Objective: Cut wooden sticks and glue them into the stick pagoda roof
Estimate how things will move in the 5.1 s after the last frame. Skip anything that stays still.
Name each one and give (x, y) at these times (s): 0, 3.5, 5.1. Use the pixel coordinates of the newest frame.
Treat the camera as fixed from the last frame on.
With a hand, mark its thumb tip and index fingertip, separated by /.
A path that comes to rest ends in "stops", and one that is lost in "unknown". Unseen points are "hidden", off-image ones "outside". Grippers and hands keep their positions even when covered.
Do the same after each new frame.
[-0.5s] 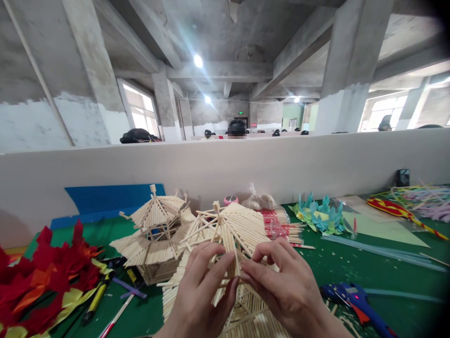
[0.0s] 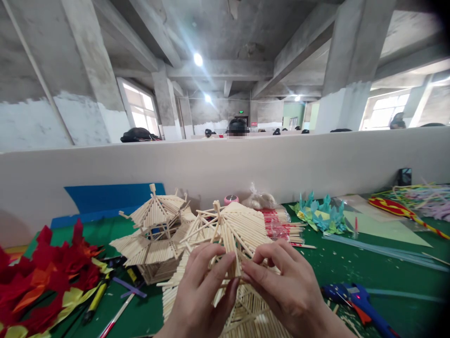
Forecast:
left hand: (226, 273)/(236, 257) outside/(220, 331) (246, 326)/(250, 315)

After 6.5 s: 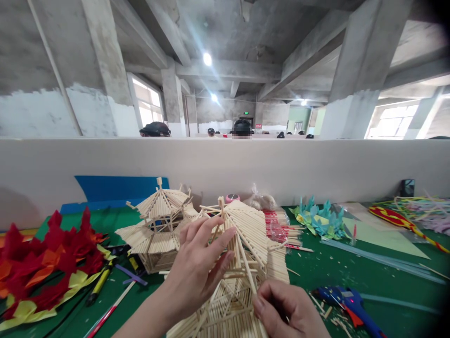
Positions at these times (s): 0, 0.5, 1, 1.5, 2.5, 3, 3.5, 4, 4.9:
left hand: (224, 251)/(236, 233) (221, 257)/(233, 240) (222, 274)/(235, 256) (229, 277)/(242, 256) (225, 274)/(241, 255) (222, 272)/(242, 253) (222, 271)/(243, 254) (219, 272)/(241, 256) (246, 287)/(248, 280)
right hand: (253, 296)/(265, 320) (251, 299)/(263, 318) (247, 300)/(259, 319) (245, 302)/(257, 321) (243, 300)/(257, 321) (243, 300)/(257, 321) (243, 300)/(256, 322) (244, 298)/(257, 322) (240, 297)/(256, 325)

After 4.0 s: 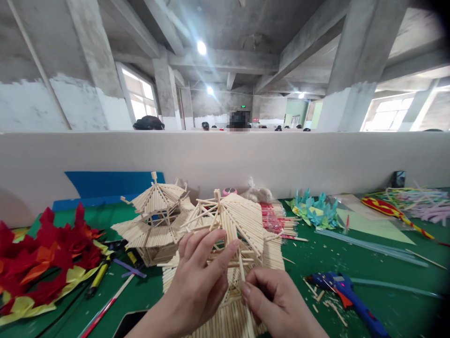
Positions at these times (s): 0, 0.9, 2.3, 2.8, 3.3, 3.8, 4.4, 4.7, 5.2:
long wooden stick: (243, 278) (243, 276) (244, 277) (243, 278) (243, 278) (243, 277) (248, 297) (249, 298) (250, 294)
left hand: (215, 263)/(237, 247) (241, 276)/(244, 270) (247, 263)/(247, 264) (246, 263)/(246, 261) (245, 259)/(247, 260) (245, 260)/(246, 262) (244, 259)/(249, 260) (244, 257)/(250, 258) (246, 256)/(253, 255)
right hand: (240, 287)/(252, 308) (236, 286)/(251, 311) (238, 285)/(252, 308) (239, 286)/(252, 307) (237, 287)/(251, 308) (238, 287)/(249, 305) (259, 284)/(266, 303) (263, 304)/(255, 285) (339, 333)/(333, 325)

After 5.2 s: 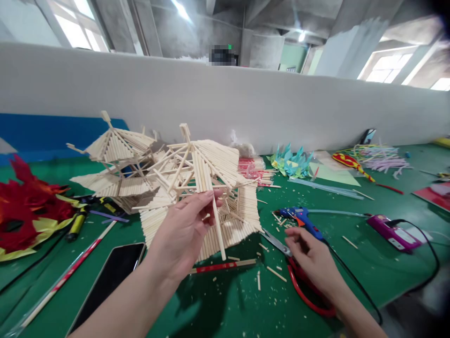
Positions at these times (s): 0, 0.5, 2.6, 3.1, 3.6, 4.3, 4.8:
long wooden stick: (217, 220) (218, 219) (211, 218) (211, 221) (230, 247) (242, 270) (247, 274)
scissors with red and yellow handles: (294, 259) (294, 259) (294, 259) (294, 259) (294, 259) (295, 258) (308, 246)
left hand: (214, 191)/(221, 190) (213, 193)/(221, 192) (212, 193)/(216, 193) (212, 194)/(215, 195) (235, 229)/(237, 231) (249, 269)/(252, 270) (252, 273)/(255, 276)
right hand: (289, 240)/(285, 237) (285, 273)/(276, 271) unknown

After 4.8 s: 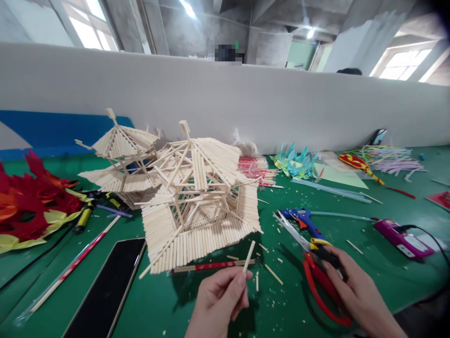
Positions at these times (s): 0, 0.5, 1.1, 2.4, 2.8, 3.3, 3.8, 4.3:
long wooden stick: (243, 274) (233, 256) (242, 264) hidden hidden (248, 280) stops
scissors with red and yellow handles: (309, 249) (290, 281) (275, 281) hidden hidden hidden (272, 298) (274, 297)
left hand: (248, 274)/(252, 277) (239, 254)/(245, 263) (243, 269)/(255, 275) unknown
right hand: (328, 264)/(322, 250) (299, 281)/(285, 270) (285, 280)/(276, 270) unknown

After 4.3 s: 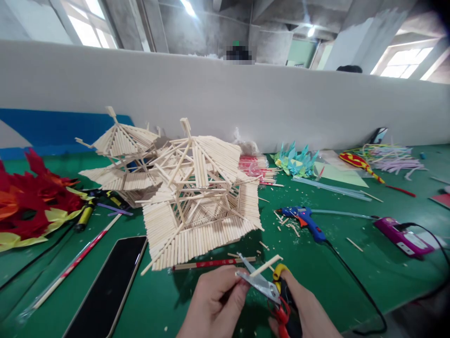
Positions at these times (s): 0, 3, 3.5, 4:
long wooden stick: (250, 276) hidden hidden (186, 211)
scissors with red and yellow handles: (274, 293) (278, 255) stops
blue hot glue gun: (304, 218) (301, 215) (313, 201) (291, 166)
right hand: (281, 323)/(270, 288) (310, 223)/(310, 214) (316, 206)/(308, 213) (287, 189)/(291, 204)

